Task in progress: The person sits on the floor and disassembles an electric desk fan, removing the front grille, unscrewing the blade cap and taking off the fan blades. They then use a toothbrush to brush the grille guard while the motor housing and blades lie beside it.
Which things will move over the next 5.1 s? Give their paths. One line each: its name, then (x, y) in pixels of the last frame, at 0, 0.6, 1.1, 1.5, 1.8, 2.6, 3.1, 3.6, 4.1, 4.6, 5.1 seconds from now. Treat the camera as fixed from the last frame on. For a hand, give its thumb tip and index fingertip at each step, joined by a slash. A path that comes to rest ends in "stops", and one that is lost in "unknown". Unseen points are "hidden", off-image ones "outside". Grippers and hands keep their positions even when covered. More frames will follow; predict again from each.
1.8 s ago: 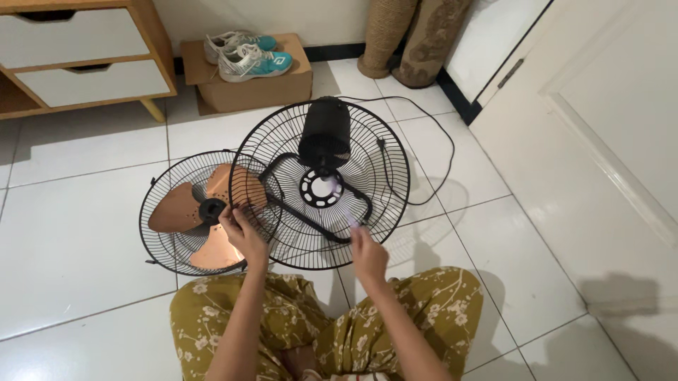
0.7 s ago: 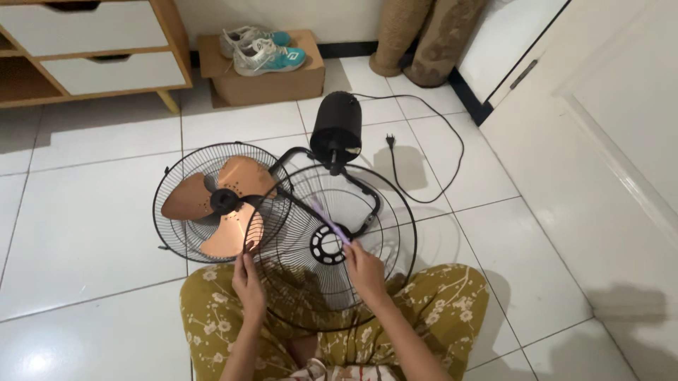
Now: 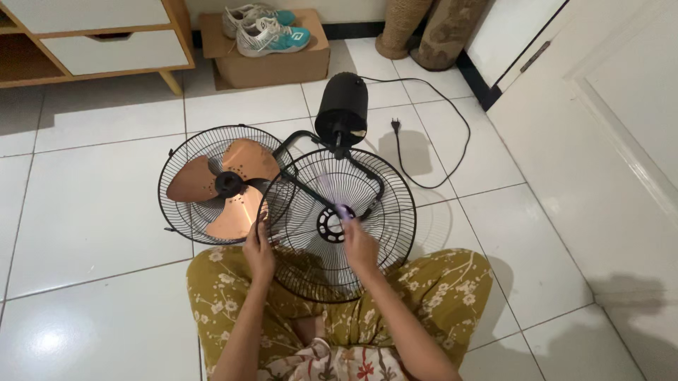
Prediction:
black wire fan grille with ring hub: (336, 223) (336, 224) (331, 221) (333, 225) (335, 225) (336, 224) (339, 221) (338, 223) (346, 193) (337, 172) (334, 202)
purple toothbrush: (336, 198) (333, 210) (335, 203) (340, 203) (324, 221) (328, 214) (300, 214) (323, 218) (342, 195) (349, 172) (346, 193)
left hand: (260, 220)/(263, 211) (259, 222)/(262, 217) (253, 224)/(257, 216) (255, 229)/(259, 221) (257, 227)/(259, 222) (258, 225)/(261, 219) (261, 223)/(265, 219) (262, 222)/(265, 216) (259, 193)/(263, 183) (246, 207)/(251, 194) (249, 215)/(253, 204)
right hand: (342, 223)/(344, 222) (344, 228)/(349, 236) (345, 223)/(349, 234) (351, 223)/(353, 227) (336, 234)/(339, 234) (330, 226)/(334, 226) (319, 226)/(324, 225) (337, 225)/(349, 226) (358, 219)/(360, 219) (361, 206)/(359, 208) (354, 216)/(364, 225)

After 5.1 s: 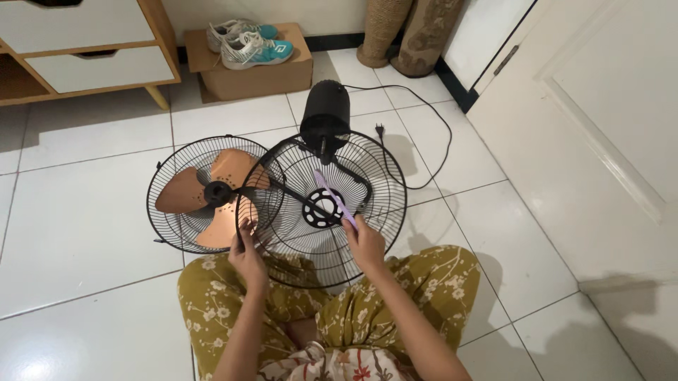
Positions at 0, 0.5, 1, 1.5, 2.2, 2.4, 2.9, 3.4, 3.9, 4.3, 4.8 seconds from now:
black wire fan grille with ring hub: (324, 207) (323, 215) (324, 216) (330, 212) (333, 222) (335, 216) (330, 221) (325, 215) (330, 222) (344, 227) (340, 239)
purple toothbrush: (336, 198) (336, 199) (352, 189) (361, 121) (353, 81) (354, 78) (361, 108) (334, 113) (358, 126) (391, 140) (365, 99)
left hand: (240, 224)/(244, 213) (244, 207)/(250, 201) (248, 208)/(256, 205) (254, 197)/(261, 202) (257, 216)/(262, 216) (262, 213)/(266, 211) (252, 219)/(257, 218) (249, 214)/(254, 214) (263, 207)/(266, 206) (290, 191)/(294, 196) (292, 198)/(294, 205)
right hand: (344, 220)/(355, 229) (348, 218)/(354, 227) (358, 209)/(362, 217) (361, 149)/(379, 153) (317, 127)/(356, 103) (320, 124)/(358, 99) (346, 147)/(370, 140) (339, 161)/(357, 143) (352, 165)/(372, 158) (379, 167)/(397, 173) (348, 132)/(362, 129)

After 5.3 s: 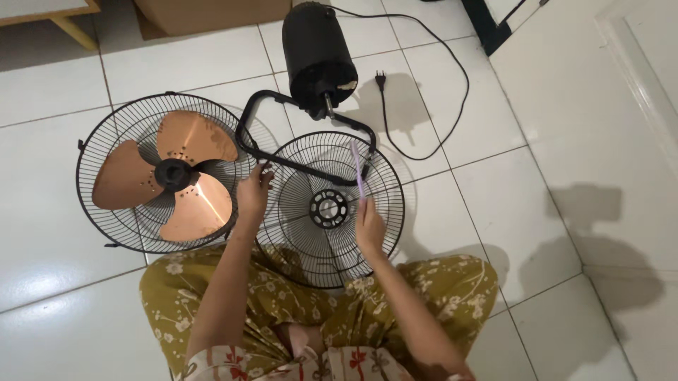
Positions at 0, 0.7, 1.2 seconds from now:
purple toothbrush: (358, 173) (319, 205) (341, 188)
left hand: (273, 166)/(271, 161) (257, 192)/(257, 182) (263, 191)/(261, 179)
right hand: (361, 193)/(360, 200) (327, 223)/(331, 219) (339, 202)/(340, 212)

